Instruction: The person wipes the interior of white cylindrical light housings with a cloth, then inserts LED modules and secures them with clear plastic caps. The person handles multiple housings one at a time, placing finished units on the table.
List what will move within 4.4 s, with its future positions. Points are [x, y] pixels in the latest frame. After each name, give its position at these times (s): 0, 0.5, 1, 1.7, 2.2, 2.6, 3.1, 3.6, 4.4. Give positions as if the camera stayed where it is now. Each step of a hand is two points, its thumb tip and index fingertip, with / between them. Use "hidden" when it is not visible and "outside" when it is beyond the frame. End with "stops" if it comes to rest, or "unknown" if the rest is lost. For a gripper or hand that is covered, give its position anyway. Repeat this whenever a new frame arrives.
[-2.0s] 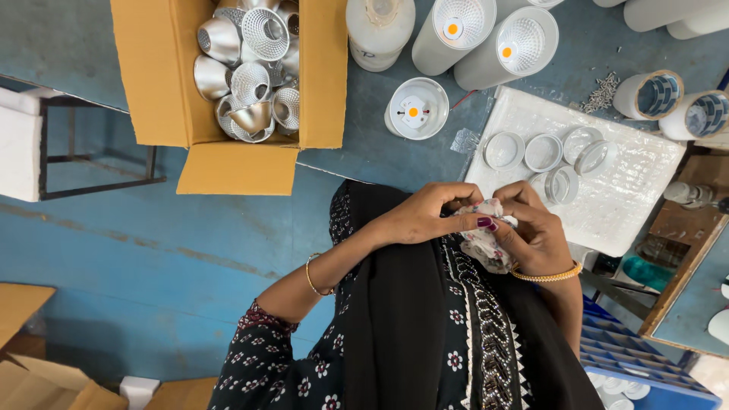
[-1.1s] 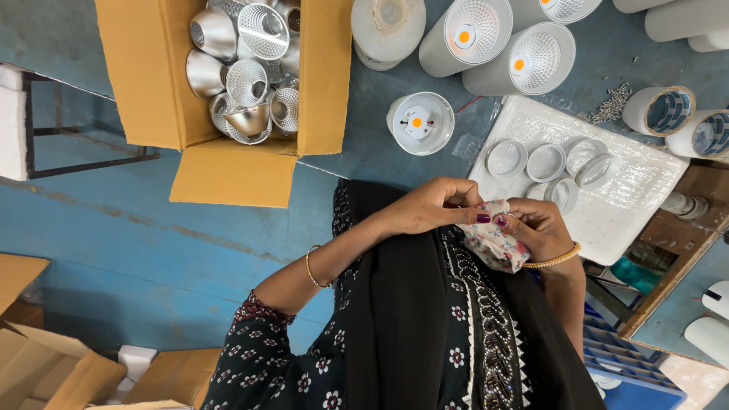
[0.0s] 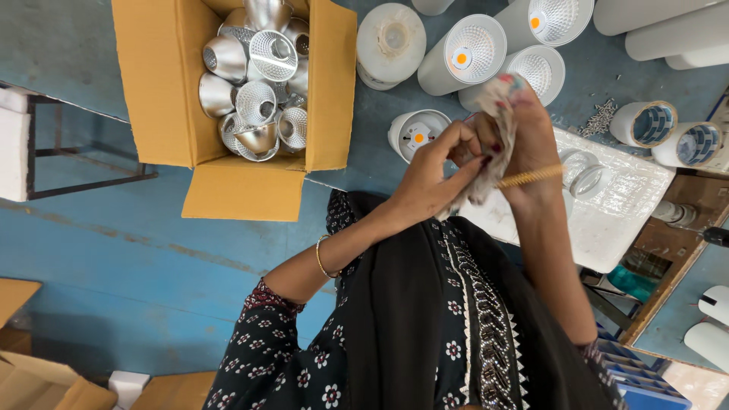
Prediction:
floral cloth: [496, 137] [400, 36] [403, 41] [540, 13] [470, 82] [517, 5] outside outside [549, 240]
translucent plastic bottle: [390, 46] [390, 46] [387, 42] outside outside outside outside [378, 1] [397, 43]
white cylindrical light housing: [644, 14] [644, 14] [644, 14] [644, 14] [644, 14] [644, 14] outside [661, 21] [540, 236]
left hand: [480, 166]/[477, 152] [387, 85]/[344, 29] [412, 62]/[359, 14] [465, 46]/outside outside [445, 8]/outside [404, 23]/outside [401, 38]/outside [520, 254]/[553, 207]
right hand: [519, 104]/[501, 92] [408, 47]/[402, 40] [397, 57]/[406, 49] [513, 30]/[531, 36] [486, 14]/[477, 27] outside outside [692, 7]/outside [583, 210]/[578, 198]

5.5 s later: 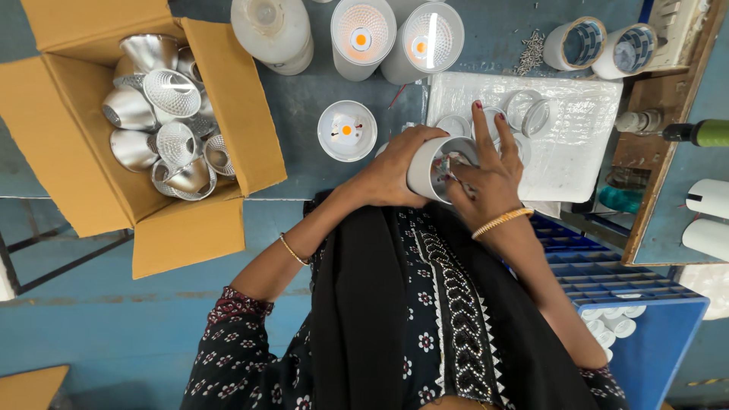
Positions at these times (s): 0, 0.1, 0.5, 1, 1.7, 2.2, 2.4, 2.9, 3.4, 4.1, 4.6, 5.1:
floral cloth: [453, 171] [455, 177] [458, 209] [468, 222] [460, 205] [464, 220] [463, 222] [491, 218] [467, 226] [505, 218] [488, 216] [498, 201]
white cylindrical light housing: [433, 169] [438, 177] [438, 209] [443, 207] [449, 199] [453, 217] [452, 219] [452, 224] [449, 223] [451, 214] [432, 214] [445, 207]
left hand: [425, 202]/[443, 136] [428, 212]/[447, 143] [419, 242]/[461, 176] [415, 242]/[468, 168] [430, 235]/[470, 167] [432, 250]/[476, 187] [434, 253]/[477, 189] [430, 257]/[478, 192] [429, 254]/[473, 191] [409, 251]/[473, 175] [399, 222]/[478, 192] [443, 231]/[476, 161]
right hand: [453, 184]/[448, 171] [454, 196]/[449, 183] [461, 242]/[455, 225] [480, 245]/[465, 220] [475, 226]/[465, 209] [485, 252]/[457, 226] [482, 252]/[455, 231] [493, 257]/[460, 234] [485, 260]/[459, 229] [517, 241]/[502, 223] [494, 249]/[469, 230] [504, 220]/[482, 203]

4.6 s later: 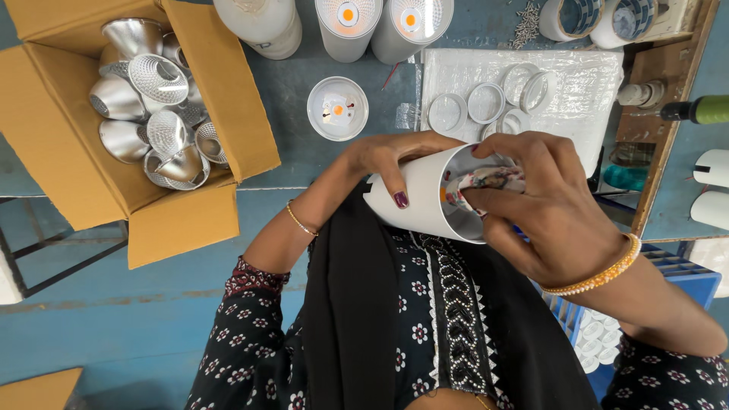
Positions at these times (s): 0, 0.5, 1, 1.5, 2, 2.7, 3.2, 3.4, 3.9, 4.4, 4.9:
floral cloth: [484, 183] [495, 170] [495, 213] [483, 226] [470, 223] [536, 141] [552, 199] [519, 229] [496, 215] [428, 168] [467, 154]
white cylindrical light housing: [431, 194] [446, 184] [463, 223] [453, 225] [441, 223] [442, 207] [447, 204] [448, 206] [457, 164] [400, 85] [400, 85]
left hand: [394, 200]/[475, 166] [440, 207]/[472, 134] [427, 255]/[485, 179] [411, 252]/[492, 183] [402, 242]/[491, 181] [415, 217]/[486, 179] [390, 227]/[464, 169] [396, 229]/[466, 163] [424, 189]/[471, 118] [450, 26]/outside outside
right hand: [492, 218]/[465, 199] [502, 189]/[479, 173] [502, 246]/[485, 223] [491, 260]/[477, 239] [480, 255]/[466, 233] [501, 232]/[478, 230] [584, 204]/[552, 195] [528, 231]/[504, 225] [493, 171]/[493, 192] [414, 102]/[415, 118] [470, 113]/[463, 125]

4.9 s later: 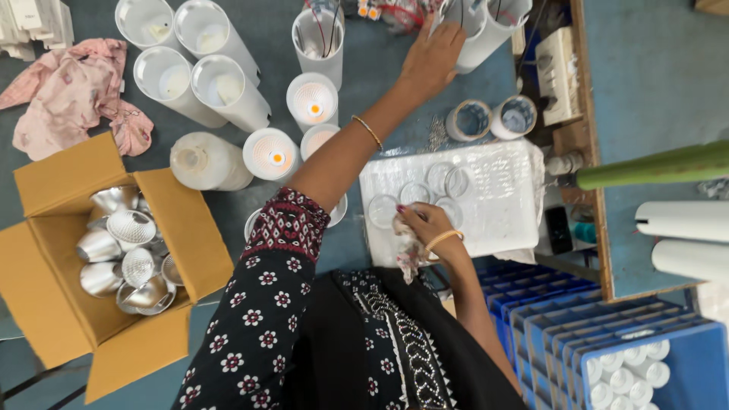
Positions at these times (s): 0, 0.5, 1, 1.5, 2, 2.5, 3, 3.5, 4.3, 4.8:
floral cloth: [408, 245] [424, 235] [484, 332] [419, 297] [402, 248] [403, 244] [400, 247] [402, 247] [407, 243] [405, 241]
white cylindrical light housing: [461, 28] [426, 58] [439, 249] [389, 243] [401, 245] stops
left hand: [459, 73]/[467, 28] [438, 33]/[423, 25] [386, 223]/[386, 216] [387, 277]/[391, 215] [399, 273]/[399, 220] [399, 275]/[399, 222] [397, 274]/[399, 222] [398, 273]/[400, 220] [396, 274]/[400, 219] [403, 272]/[404, 219]
right hand: [402, 210]/[400, 220] [437, 191]/[426, 204] [494, 270]/[494, 275] [406, 249]/[413, 260] [396, 250]/[398, 246] [403, 264]/[402, 250] [403, 260]/[402, 258] [412, 262]/[398, 253] [403, 246]/[403, 240] [414, 253]/[400, 242]

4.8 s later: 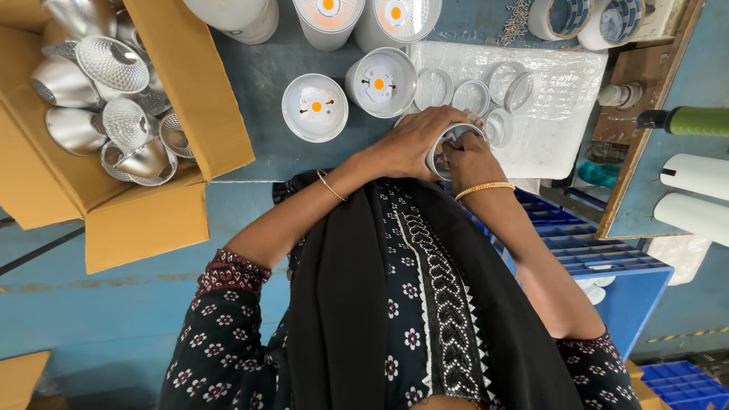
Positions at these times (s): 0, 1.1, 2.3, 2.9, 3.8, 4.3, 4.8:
floral cloth: [449, 148] [452, 150] [449, 156] [453, 157] [456, 138] [460, 136] [453, 135]
white cylindrical light housing: [456, 150] [464, 149] [459, 150] [461, 149] [464, 137] [468, 133] [464, 130]
left hand: [445, 182]/[467, 122] [450, 173]/[482, 120] [430, 178]/[485, 126] [427, 172]/[485, 122] [460, 168]/[475, 105] [445, 159]/[496, 96] [442, 160]/[489, 87]
right hand: [456, 163]/[442, 148] [461, 163]/[449, 147] [460, 162]/[449, 147] [466, 161]/[447, 146] [471, 149]/[450, 136] stops

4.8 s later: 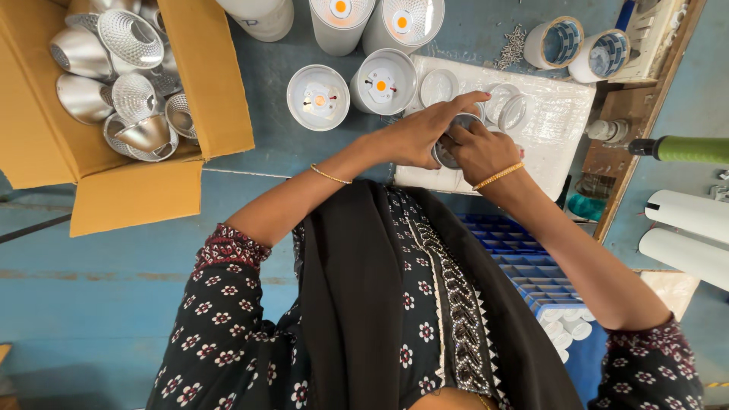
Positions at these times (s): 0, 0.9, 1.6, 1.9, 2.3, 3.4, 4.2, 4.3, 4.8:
floral cloth: [448, 145] [459, 150] [447, 140] [447, 142] [508, 135] [479, 78] [470, 88] [467, 100] [469, 107]
left hand: [436, 168]/[484, 98] [434, 168]/[479, 100] [434, 170]/[477, 106] [434, 169]/[475, 108] [436, 170]/[475, 110] [439, 174]/[458, 110] [442, 172]/[461, 111] [441, 173]/[460, 107] [443, 170]/[459, 102]
right hand: [463, 156]/[447, 142] [455, 150]/[455, 144] [446, 140]/[445, 135] [451, 154]/[438, 144] [477, 154]/[463, 150] [450, 148]/[441, 141] [448, 151]/[446, 154] [445, 150]/[445, 155] [476, 146]/[467, 138]

